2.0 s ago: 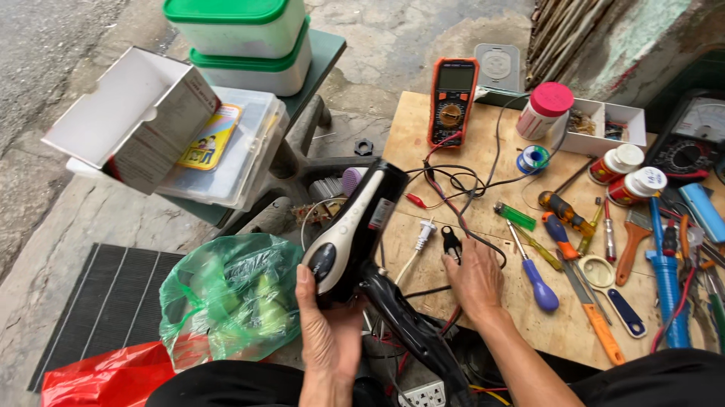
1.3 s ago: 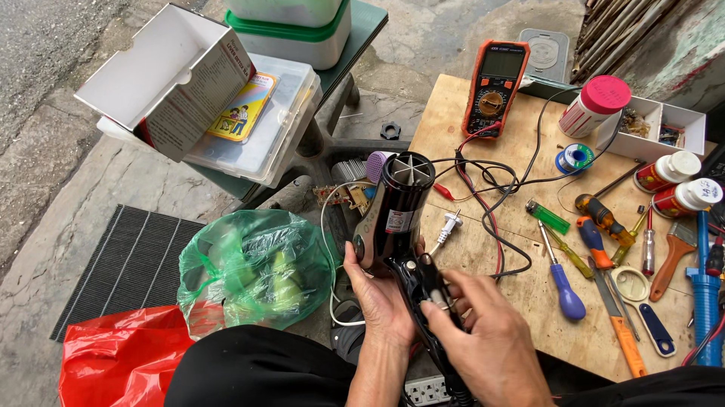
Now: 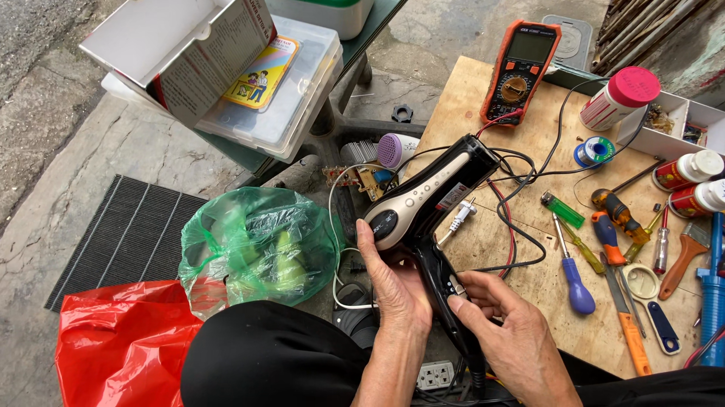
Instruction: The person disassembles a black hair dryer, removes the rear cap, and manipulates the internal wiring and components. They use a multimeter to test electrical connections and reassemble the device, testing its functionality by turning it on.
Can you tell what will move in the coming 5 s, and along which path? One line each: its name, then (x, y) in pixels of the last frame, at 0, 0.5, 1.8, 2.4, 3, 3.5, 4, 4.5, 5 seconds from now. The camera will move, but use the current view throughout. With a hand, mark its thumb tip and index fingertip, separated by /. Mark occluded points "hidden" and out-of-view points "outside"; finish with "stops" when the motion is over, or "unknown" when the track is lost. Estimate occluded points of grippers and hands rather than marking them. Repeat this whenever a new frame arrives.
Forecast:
black and silver hair dryer: (419, 220) (422, 222) (410, 224) (376, 230) (378, 230) (386, 201) (440, 201) (424, 195) (418, 196)
black handle switch cover: (455, 289) (458, 292) (464, 273) (448, 273) (451, 274) (428, 261) (450, 257) (469, 278) (474, 278)
left hand: (358, 233)/(387, 222) (359, 237)/(389, 230) (450, 264)/(451, 244) (422, 248)/(423, 250) (415, 246)/(420, 256) (425, 251)/(413, 243) (466, 276)/(435, 245) (411, 262)/(417, 250) (406, 258)/(441, 267)
right hand: (454, 308)/(453, 288) (459, 310)/(456, 288) (458, 299)/(469, 265) (472, 320)/(468, 278) (460, 303)/(454, 277) (466, 265)/(459, 258) (440, 260)/(449, 267) (467, 245)/(468, 245) (496, 253)/(491, 254)

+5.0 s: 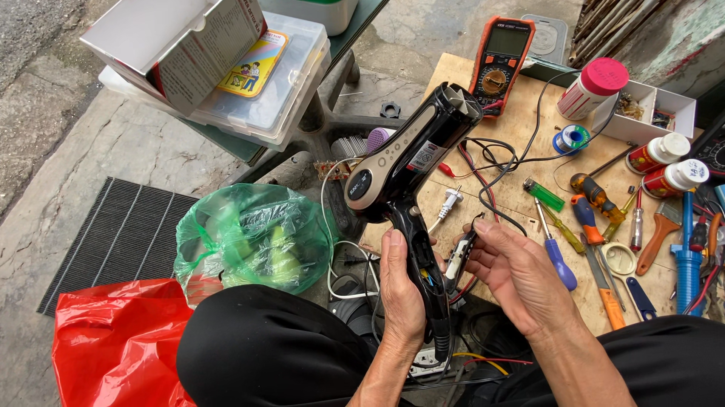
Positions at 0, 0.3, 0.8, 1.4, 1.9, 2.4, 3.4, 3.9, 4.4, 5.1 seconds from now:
black and silver hair dryer: (403, 181) (398, 182) (403, 184) (407, 185) (419, 184) (420, 187) (418, 186) (418, 195) (401, 201) (401, 198)
black handle switch cover: (459, 257) (459, 254) (457, 254) (461, 257) (449, 255) (443, 252) (441, 252) (450, 250) (444, 252) (441, 253)
left hand: (394, 240)/(427, 247) (394, 241)/(421, 247) (399, 243)/(418, 241) (398, 243)/(428, 246) (410, 244)/(427, 237) (418, 238)/(434, 238) (414, 245)/(423, 237) (434, 245)/(449, 230) (434, 237)/(447, 231) (425, 240)/(445, 230)
right hand: (478, 232)/(474, 234) (472, 234)/(473, 230) (463, 234)/(465, 230) (468, 235)/(470, 228) (445, 239)/(451, 232) (436, 231)/(445, 221) (436, 245)/(436, 228) (441, 259)/(447, 233) (506, 267)/(478, 266) (452, 283)/(458, 313)

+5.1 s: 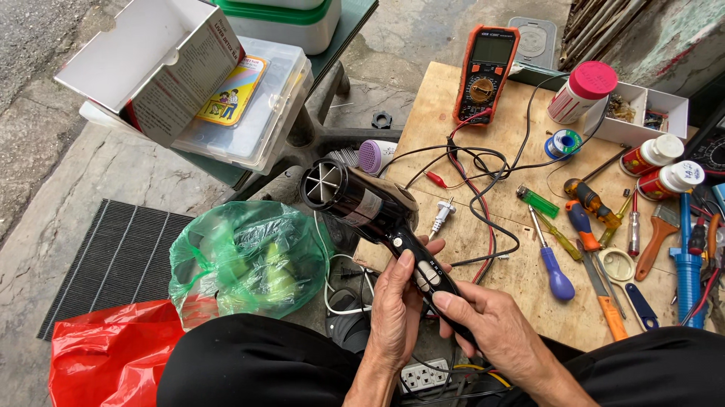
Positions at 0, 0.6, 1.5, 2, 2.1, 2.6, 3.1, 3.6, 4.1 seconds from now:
black and silver hair dryer: (383, 217) (394, 218) (398, 223) (414, 216) (414, 217) (420, 209) (403, 226) (395, 234) (382, 238)
black handle switch cover: (425, 271) (430, 283) (427, 285) (451, 281) (451, 281) (465, 274) (462, 265) (455, 274) (432, 273)
left hand: (407, 259)/(429, 247) (414, 264)/(438, 255) (430, 272)/(435, 262) (436, 263)/(445, 257) (435, 264)/(440, 265) (421, 251)/(446, 247) (431, 265)/(423, 235) (423, 264)/(430, 250) (388, 257)/(415, 257)
right hand: (437, 302)/(445, 333) (442, 321)/(438, 309) (440, 320)/(454, 294) (474, 310)/(456, 344) (471, 311)/(453, 340) (494, 304)/(452, 323) (439, 291)/(454, 251) (432, 297)/(447, 263) (418, 301)/(428, 264)

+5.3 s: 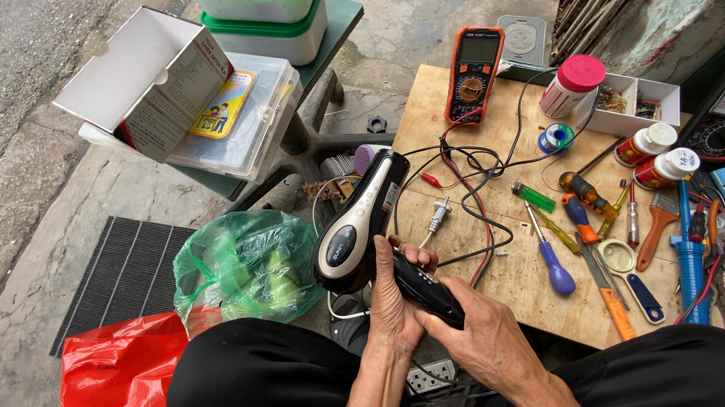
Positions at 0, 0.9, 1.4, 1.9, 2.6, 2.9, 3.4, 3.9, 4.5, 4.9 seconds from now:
black and silver hair dryer: (366, 237) (382, 232) (387, 233) (396, 235) (394, 233) (389, 231) (392, 237) (395, 236) (387, 231) (394, 235)
black handle switch cover: (421, 274) (430, 276) (439, 278) (446, 282) (435, 281) (433, 283) (435, 291) (437, 292) (428, 286) (431, 290)
left hand: (376, 245)/(397, 246) (420, 261)/(430, 256) (427, 265)/(442, 256) (434, 271)/(447, 258) (427, 266)/(442, 254) (424, 268)/(440, 252) (429, 275)/(443, 255) (432, 276)/(449, 257) (417, 268)/(437, 255) (428, 272)/(444, 257)
right hand: (422, 322)/(435, 300) (443, 297)/(435, 279) (438, 295)/(434, 308) (438, 294)/(452, 317) (445, 294)/(445, 316) (453, 290)/(435, 305) (449, 296)/(433, 299) (449, 292)/(437, 299) (443, 295)/(420, 293) (446, 290)/(437, 303)

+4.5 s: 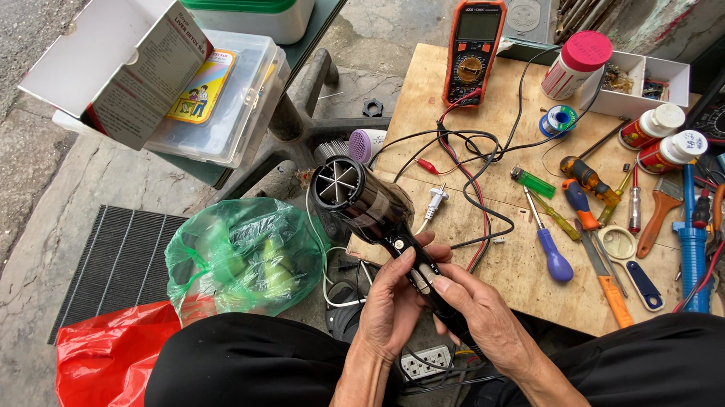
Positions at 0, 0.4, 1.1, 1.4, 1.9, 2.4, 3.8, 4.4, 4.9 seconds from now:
black and silver hair dryer: (381, 219) (387, 223) (389, 219) (397, 220) (396, 217) (385, 214) (429, 171) (415, 179) (413, 185)
black handle switch cover: (423, 276) (426, 280) (428, 279) (434, 279) (430, 279) (428, 279) (465, 224) (454, 237) (445, 235)
left hand: (411, 257)/(432, 243) (422, 262)/(439, 245) (423, 255)/(437, 244) (431, 256)/(446, 250) (427, 254)/(447, 250) (419, 256)/(439, 249) (387, 181)/(453, 178) (371, 193)/(428, 188) (367, 200)/(421, 186)
right hand: (438, 285)/(415, 282) (441, 280)/(432, 292) (440, 283)/(426, 286) (443, 279)/(435, 290) (441, 274)/(434, 299) (447, 291)/(425, 291) (460, 252)/(477, 220) (441, 252)/(462, 230) (432, 249)/(446, 230)

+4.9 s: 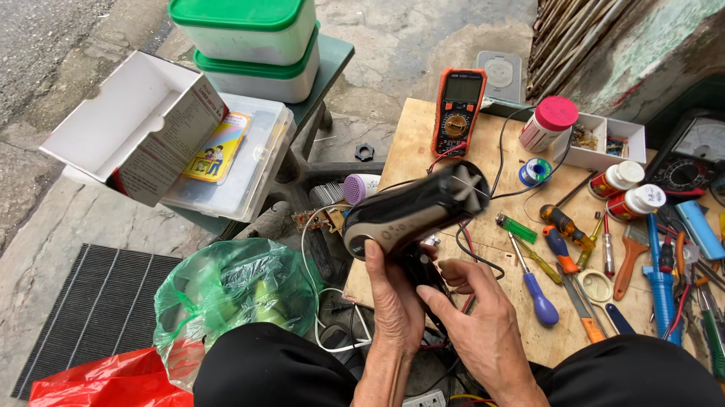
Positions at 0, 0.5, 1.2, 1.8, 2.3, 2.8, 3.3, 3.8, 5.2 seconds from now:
black and silver hair dryer: (409, 234) (419, 234) (385, 240) (389, 238) (390, 237) (394, 238) stops
black handle switch cover: (439, 282) (441, 277) (484, 287) (459, 304) (469, 308) (434, 265) (456, 270) (459, 285) (428, 285)
left hand: (366, 249)/(416, 235) (381, 253)/(400, 224) (344, 246)/(405, 247) (349, 247)/(400, 244) (350, 247)/(409, 254) (361, 257)/(396, 230) (358, 255)/(402, 239) (361, 255)/(410, 242) (360, 256)/(398, 231)
right hand: (427, 295)/(440, 276) (420, 287)/(433, 271) (462, 292)/(458, 285) (443, 308)/(429, 295) (448, 306)/(437, 297) (419, 272)/(437, 245) (446, 278)/(450, 260) (462, 273)/(458, 259) (416, 293)/(421, 276)

